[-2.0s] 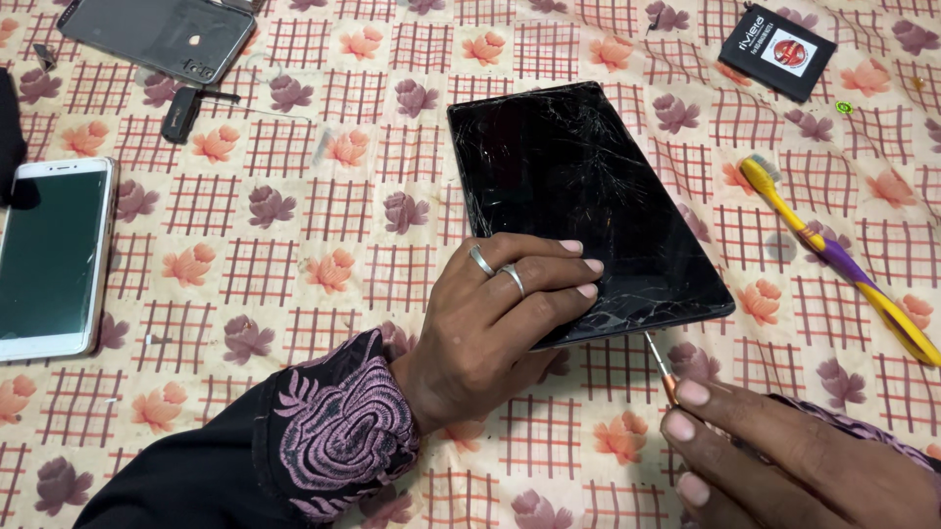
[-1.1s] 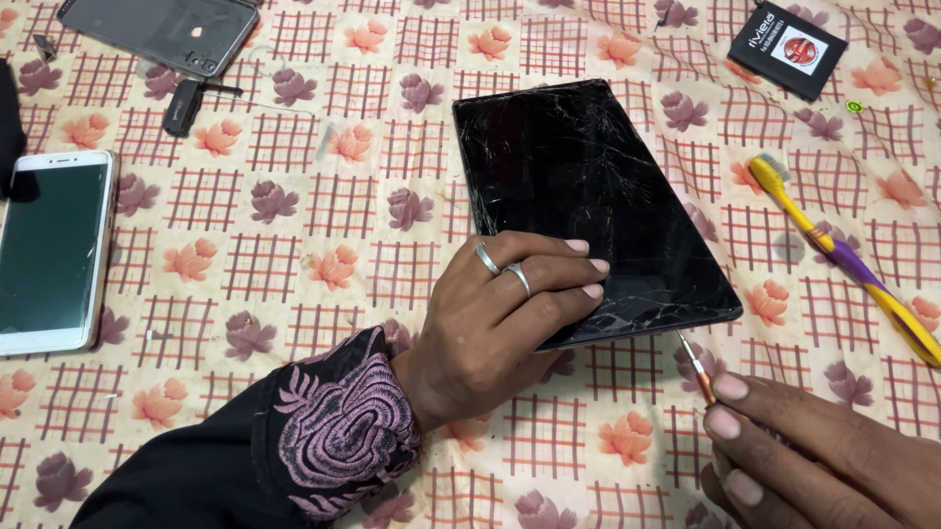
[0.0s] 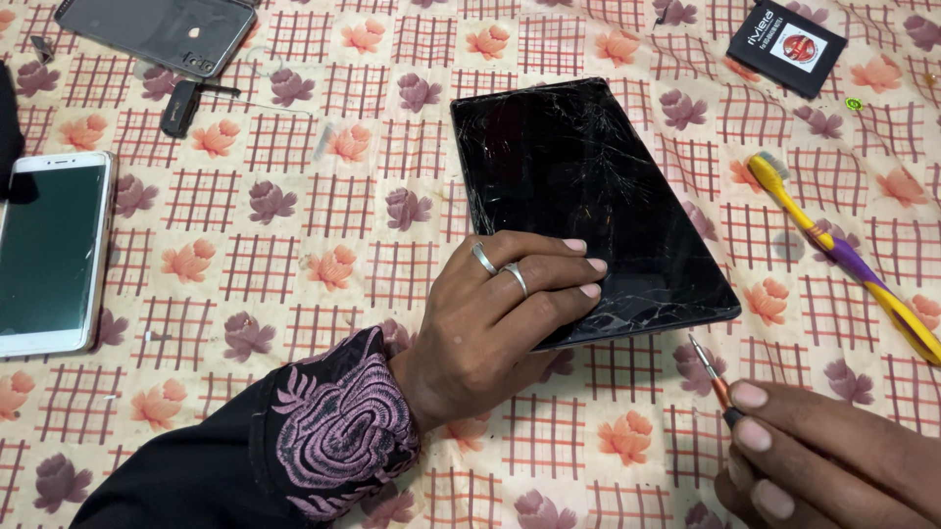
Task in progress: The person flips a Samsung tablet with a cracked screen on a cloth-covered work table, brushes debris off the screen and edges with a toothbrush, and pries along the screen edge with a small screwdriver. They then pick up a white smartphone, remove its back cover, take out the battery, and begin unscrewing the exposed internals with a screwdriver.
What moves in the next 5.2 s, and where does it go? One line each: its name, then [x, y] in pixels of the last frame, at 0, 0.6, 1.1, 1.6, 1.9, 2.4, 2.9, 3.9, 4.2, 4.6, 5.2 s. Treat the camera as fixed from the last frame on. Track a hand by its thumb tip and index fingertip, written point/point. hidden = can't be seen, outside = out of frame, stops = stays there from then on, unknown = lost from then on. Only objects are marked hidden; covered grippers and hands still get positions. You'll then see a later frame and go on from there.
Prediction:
orange and black screwdriver: [738, 426] [730, 422] [730, 420] [747, 420] [741, 417] [742, 415] [747, 419] [743, 414] [759, 435] [763, 413] [758, 411]
right hand: [774, 495]/[738, 432] [777, 461]/[756, 401] [736, 437]/[727, 410] [768, 460]/[763, 430] [771, 459]/[763, 418] [743, 454]/[743, 410] [787, 461]/[767, 402] [758, 447]/[759, 429] [761, 458]/[761, 440] [762, 455]/[774, 431] [757, 447]/[787, 412]

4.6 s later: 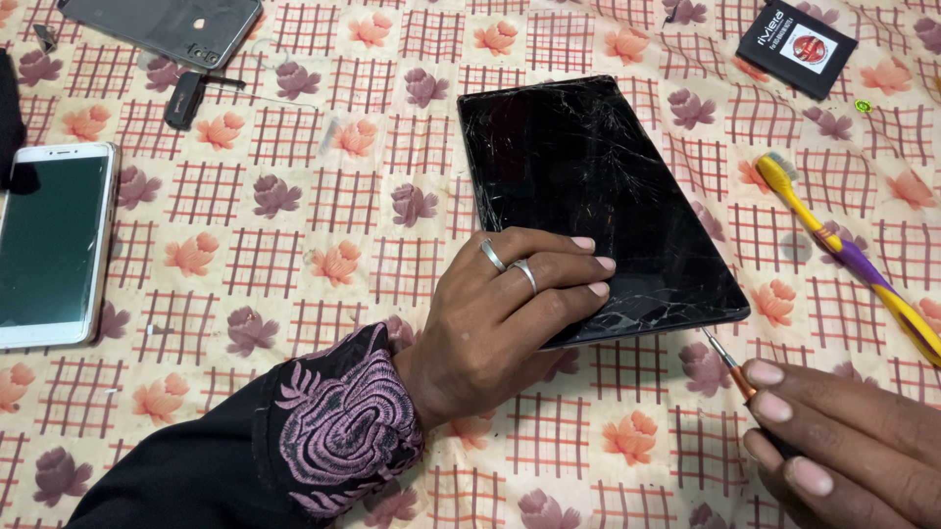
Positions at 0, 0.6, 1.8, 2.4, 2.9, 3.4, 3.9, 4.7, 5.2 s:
orange and black screwdriver: [766, 414] [764, 413] [767, 276] [786, 265] stops
yellow and purple toothbrush: [856, 257] [856, 257] [856, 257] [872, 232] [822, 338] [814, 341] [802, 337] [815, 346] [696, 384]
right hand: [765, 456]/[778, 433] [759, 448]/[790, 414] [739, 289]/[765, 269] [825, 218]/[816, 197] [836, 353]/[806, 318] [827, 352]/[799, 320] [815, 351]/[788, 321] [828, 351]/[794, 323] [705, 392]/[693, 362]

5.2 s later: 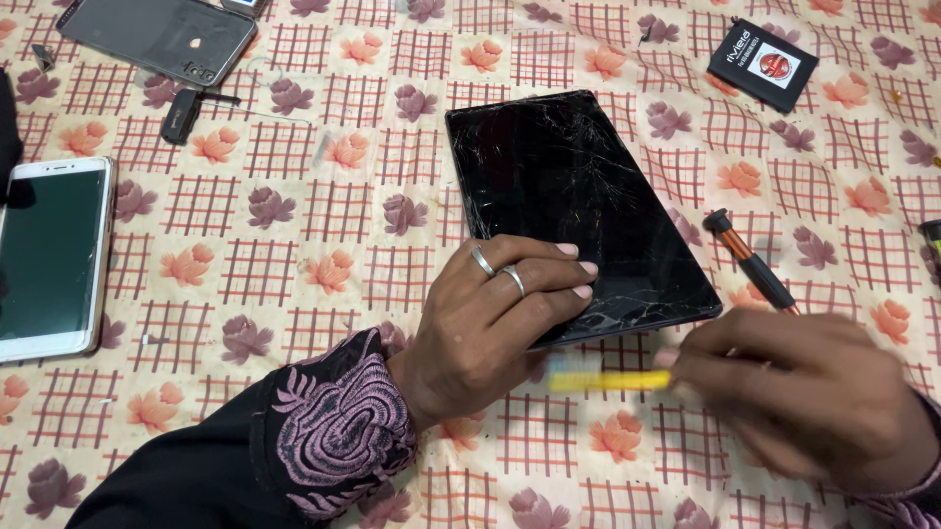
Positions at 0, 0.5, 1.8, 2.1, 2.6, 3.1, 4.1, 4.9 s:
Samsung tablet with cracked screen: [572, 215] [576, 215] [560, 239] [566, 237] [578, 245] [582, 247] [596, 248] [601, 243]
yellow and purple toothbrush: [676, 379] [699, 371] [714, 228] [680, 258] [674, 123] [689, 108] [640, 137] [729, 100]
left hand: [563, 352]/[580, 297] [567, 363]/[584, 283] [583, 404]/[576, 377] [589, 377]/[604, 331] [576, 389]/[600, 357] [576, 394]/[609, 363] [590, 403]/[604, 355] [644, 421]/[697, 365]
right hand: [692, 392]/[679, 363] [694, 382]/[681, 345] [716, 254]/[698, 223] [691, 257]/[664, 256] [669, 137]/[655, 121] [662, 110]/[645, 107] [613, 153]/[592, 148] [688, 93]/[682, 90]

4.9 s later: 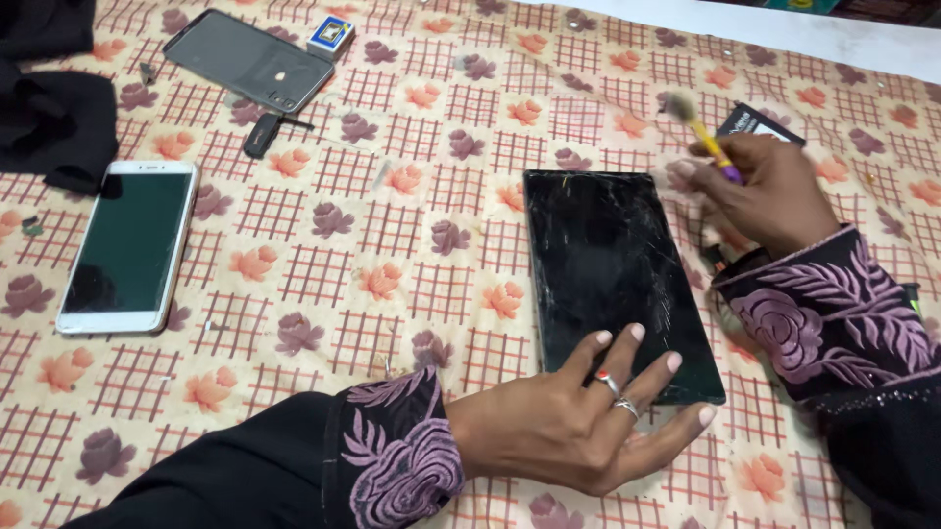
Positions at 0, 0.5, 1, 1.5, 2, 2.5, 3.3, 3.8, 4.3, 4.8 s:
Samsung tablet with cracked screen: [616, 282] [610, 288] [605, 261] [582, 236] [597, 241] [576, 224] [590, 330] stops
yellow and purple toothbrush: [729, 170] [685, 173] [716, 162] [675, 173] [736, 170] [771, 112] [655, 186] [638, 202] [640, 194] [629, 191]
left hand: [647, 449]/[699, 398] [627, 473]/[673, 449] [564, 385]/[558, 274] [540, 344]/[548, 248] [554, 350]/[561, 247] [533, 322]/[529, 262] [525, 257]/[539, 250] [541, 267]/[545, 243] [547, 271]/[551, 247] [546, 269]/[541, 244]
right hand: [693, 161]/[688, 158] [655, 191]/[640, 146] [657, 178]/[649, 150] [665, 210]/[641, 189] [732, 195]/[703, 173] [749, 124]/[728, 106] [616, 211]/[602, 195] [623, 209]/[599, 174] [626, 210]/[606, 190] [611, 196]/[599, 176]

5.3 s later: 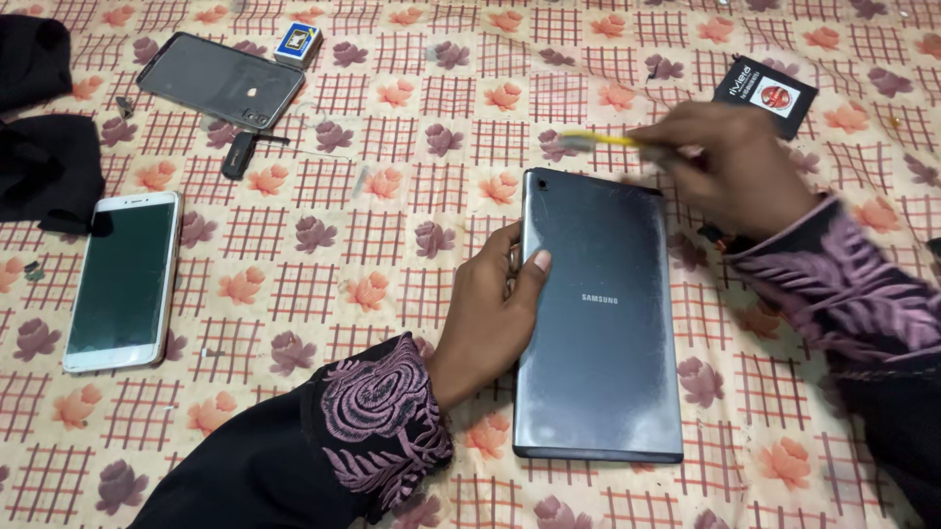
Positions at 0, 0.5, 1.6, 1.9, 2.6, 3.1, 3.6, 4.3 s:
Samsung tablet with cracked screen: [598, 307] [580, 298] [581, 281] [581, 281] [584, 280] [580, 281] [583, 279] [572, 279]
yellow and purple toothbrush: [669, 148] [725, 166] [725, 227] [689, 229] [724, 397] [767, 455] [755, 456] [854, 349]
left hand: [544, 256]/[537, 231] [521, 245]/[519, 223] [515, 236]/[499, 189] [497, 227]/[505, 189] [543, 240]/[501, 176] [555, 259]/[491, 170] [555, 259]/[489, 169] [539, 250]/[491, 168]
right hand: [651, 153]/[635, 140] [723, 181]/[699, 160] [726, 255]/[711, 239] [681, 243]/[669, 232] [738, 415]/[708, 401] [795, 490]/[752, 442] [787, 488]/[739, 432] [843, 362]/[826, 311]

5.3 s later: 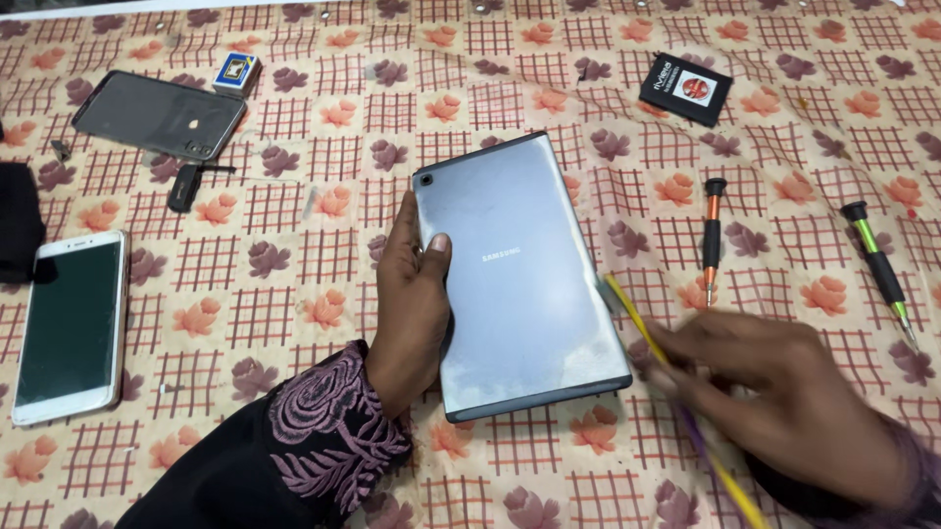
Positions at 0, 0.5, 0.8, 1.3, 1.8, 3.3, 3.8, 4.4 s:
Samsung tablet with cracked screen: [515, 272] [530, 267] [533, 269] [634, 160] [582, 216] [559, 272] [571, 280] [569, 282]
yellow and purple toothbrush: [679, 397] [713, 295] stops
left hand: [446, 239]/[421, 191] [461, 232]/[430, 183] [461, 236]/[439, 187] [453, 202]/[480, 229] [498, 240]/[509, 239] [532, 288]/[505, 232] [540, 291]/[511, 236] [539, 295]/[515, 244]
right hand: [674, 381]/[657, 344] [646, 303]/[666, 246] [527, 370]/[497, 312] [699, 191]/[708, 151] [650, 270]/[651, 201] [598, 295]/[599, 224] [613, 271]/[603, 227] [619, 146]/[597, 160]

